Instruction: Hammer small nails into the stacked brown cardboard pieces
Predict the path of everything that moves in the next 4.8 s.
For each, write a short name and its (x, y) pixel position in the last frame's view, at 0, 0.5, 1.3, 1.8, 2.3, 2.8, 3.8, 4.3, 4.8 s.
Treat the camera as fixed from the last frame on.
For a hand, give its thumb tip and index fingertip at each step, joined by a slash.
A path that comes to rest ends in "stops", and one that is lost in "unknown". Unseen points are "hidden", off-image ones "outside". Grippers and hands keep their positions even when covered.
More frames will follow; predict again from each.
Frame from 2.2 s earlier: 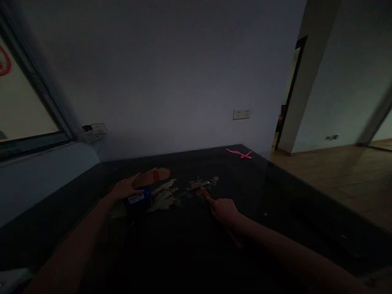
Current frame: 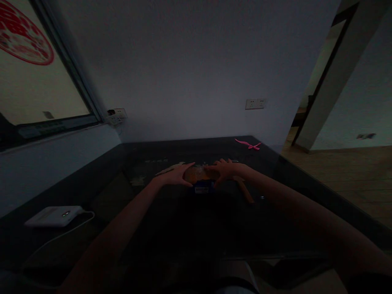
stacked brown cardboard pieces: (209, 172) (210, 173) (214, 175) (220, 182) (224, 186) (220, 186) stops
small blue box: (203, 186) (202, 188) (205, 189) (210, 198) (214, 205) stops
left hand: (193, 187)/(195, 164) (150, 179)/(150, 177) (162, 197)/(161, 185) (165, 208)/(170, 195) (182, 222)/(187, 203) (171, 208)/(175, 197) (169, 210)/(174, 207) (160, 214)/(165, 211) (166, 230)/(169, 229)
right hand: (216, 187)/(204, 168) (215, 181)/(211, 164) (197, 191)/(189, 169) (204, 200)/(191, 176) (207, 206)/(193, 179) (205, 209)/(191, 180) (226, 232)/(220, 231) stops

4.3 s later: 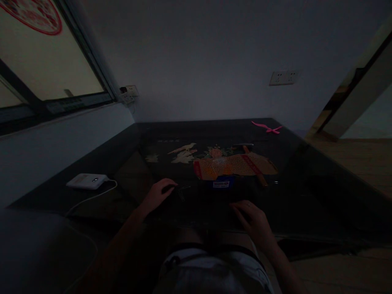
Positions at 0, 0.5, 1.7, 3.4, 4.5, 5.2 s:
wooden-handled hammer: (254, 163) (254, 163) (254, 163) (261, 155) (252, 148) (236, 174)
small metal nail: hidden (184, 198) (193, 169) (210, 159) (210, 160) hidden
left hand: (173, 187)/(177, 185) (179, 201)/(181, 200) (192, 168)/(192, 163) (210, 158)/(210, 157) stops
right hand: (236, 209)/(230, 207) (235, 209)/(229, 208) (236, 209)/(230, 207) (260, 149)/(259, 148) (255, 168)/(245, 154) (247, 189)/(239, 178)

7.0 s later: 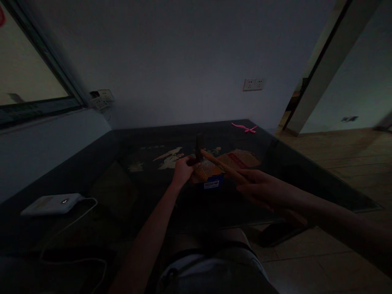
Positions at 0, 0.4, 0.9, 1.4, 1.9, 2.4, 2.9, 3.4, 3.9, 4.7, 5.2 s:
wooden-handled hammer: (233, 175) (233, 175) (232, 175) (231, 172) (231, 170) (231, 168) (232, 166) (234, 166) (243, 163) (240, 156) (241, 157)
left hand: (199, 164)/(198, 162) (199, 164)/(197, 162) (198, 165)/(195, 156) (200, 164)/(194, 156) (200, 165)/(196, 158) (200, 165)/(196, 158) (200, 165)/(196, 158) (199, 163)/(196, 156) (201, 162)/(200, 155) (197, 160)/(195, 154) (195, 158)/(193, 152)
right hand: (237, 188)/(228, 180) (236, 189)/(228, 182) (236, 190)/(231, 188) (234, 187)/(226, 182) (234, 187)/(226, 181) unknown

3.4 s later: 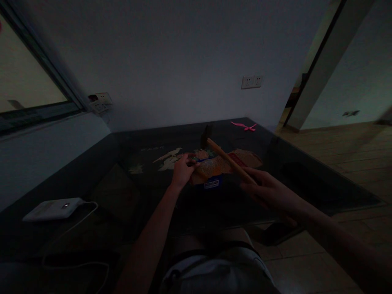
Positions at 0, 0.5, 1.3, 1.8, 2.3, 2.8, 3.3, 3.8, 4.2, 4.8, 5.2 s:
wooden-handled hammer: (234, 166) (243, 162) (241, 156) (241, 156) (256, 157) (256, 157) (250, 161) (241, 171) (246, 177) (217, 175) (215, 177)
stacked brown cardboard pieces: (222, 164) (228, 163) (231, 160) (227, 160) (223, 161) (225, 160) (222, 159) (220, 162) stops
small blue box: (212, 182) (212, 182) (212, 182) (212, 182) (212, 182) (212, 182) (216, 181) (221, 180) (222, 184) (207, 184) (214, 181)
left hand: (199, 164)/(196, 157) (202, 163)/(200, 156) (197, 160)/(195, 155) (195, 158)/(193, 153) (194, 160)/(192, 156) (193, 159)/(190, 155) (191, 156)/(187, 153) (193, 157)/(189, 152) stops
right hand: (239, 185)/(232, 172) (246, 181)/(241, 169) (239, 171)/(233, 163) (239, 172)/(238, 161) (249, 168)/(249, 159) (248, 165)/(247, 160) (241, 169)/(241, 162) (229, 176)/(232, 169) (231, 187)/(233, 180) (206, 190)/(208, 178) (207, 195)/(207, 182)

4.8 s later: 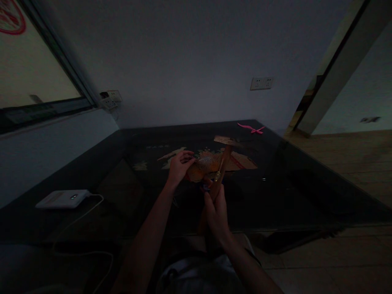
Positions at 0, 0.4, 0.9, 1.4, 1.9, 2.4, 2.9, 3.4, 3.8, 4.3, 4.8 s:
wooden-handled hammer: (218, 178) (216, 180) (214, 182) (231, 154) (222, 159) (221, 166) (222, 165) (225, 158) (225, 159) (222, 160) (222, 165)
right hand: (206, 192)/(209, 180) (206, 198)/(207, 184) (207, 200)/(206, 190) (234, 173)/(227, 163) (230, 176)/(224, 171) (231, 180)/(225, 178) (232, 181)/(227, 180) (234, 176)/(227, 173) (234, 178)/(226, 174) (233, 181)/(226, 178) (232, 185)/(227, 183)

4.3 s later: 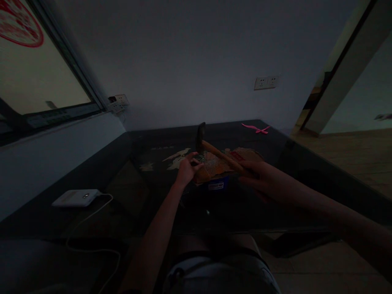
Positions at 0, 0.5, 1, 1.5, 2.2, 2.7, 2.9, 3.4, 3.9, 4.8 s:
wooden-handled hammer: (227, 160) (227, 165) (228, 167) (238, 161) (239, 161) (244, 167) (260, 174) (274, 194) (275, 198) (256, 195)
small metal nail: hidden hidden hidden hidden hidden hidden hidden hidden (175, 172) (205, 161)
left hand: (203, 164)/(199, 155) (203, 164)/(198, 154) (203, 165)/(199, 154) (203, 164)/(202, 157) (201, 161)/(202, 155) (184, 169)/(184, 164) (174, 191)/(176, 190) (180, 191)/(182, 191) (175, 174)/(176, 171) (204, 161)/(205, 160)
right hand: (238, 181)/(231, 178) (238, 185)/(233, 183) (238, 183)/(234, 182) (244, 180)/(238, 171) (243, 176)/(238, 167) (246, 185)/(240, 182) (257, 195)/(251, 186) (269, 221)/(264, 207) (270, 224)/(266, 211) (254, 213)/(249, 199)

